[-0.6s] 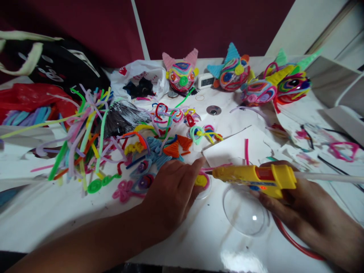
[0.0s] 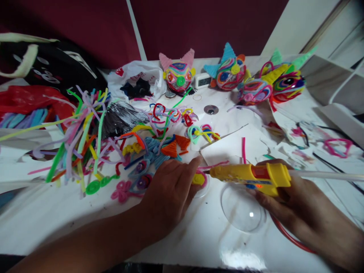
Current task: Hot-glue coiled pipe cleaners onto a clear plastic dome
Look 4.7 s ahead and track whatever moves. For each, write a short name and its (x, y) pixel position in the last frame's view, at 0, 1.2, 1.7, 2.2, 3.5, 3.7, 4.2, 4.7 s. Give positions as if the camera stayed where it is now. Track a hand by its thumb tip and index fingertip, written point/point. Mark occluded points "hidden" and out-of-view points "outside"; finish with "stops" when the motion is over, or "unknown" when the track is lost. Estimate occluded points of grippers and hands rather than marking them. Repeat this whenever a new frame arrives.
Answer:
yellow hot glue gun: (257, 176) (274, 148) (251, 151) stops
clear plastic dome with yellow and pink pipe cleaner coil: (199, 181) (199, 180) (198, 181) (198, 181) (198, 185) (196, 186) (200, 189) (196, 190)
left hand: (200, 182)/(202, 161) (198, 182)/(202, 160) (198, 183)/(201, 161) (200, 184)/(201, 161) (197, 188)/(204, 178) (194, 189)/(203, 181) (194, 193)/(201, 183) (198, 194)/(203, 186)
right hand: (257, 192)/(254, 186) (268, 157)/(281, 158) (249, 168)/(239, 155) (215, 177)/(207, 181) (209, 192)/(205, 194) (209, 192)/(205, 194) (206, 192)/(206, 191) (204, 193)/(201, 191)

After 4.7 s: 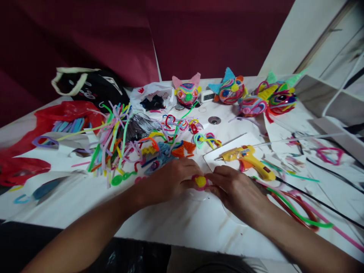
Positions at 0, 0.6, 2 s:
left hand: (202, 185)/(206, 180) (200, 184)/(206, 180) (199, 187)/(206, 172)
right hand: (207, 185)/(205, 185) (210, 186)/(209, 186) (202, 197)/(207, 204)

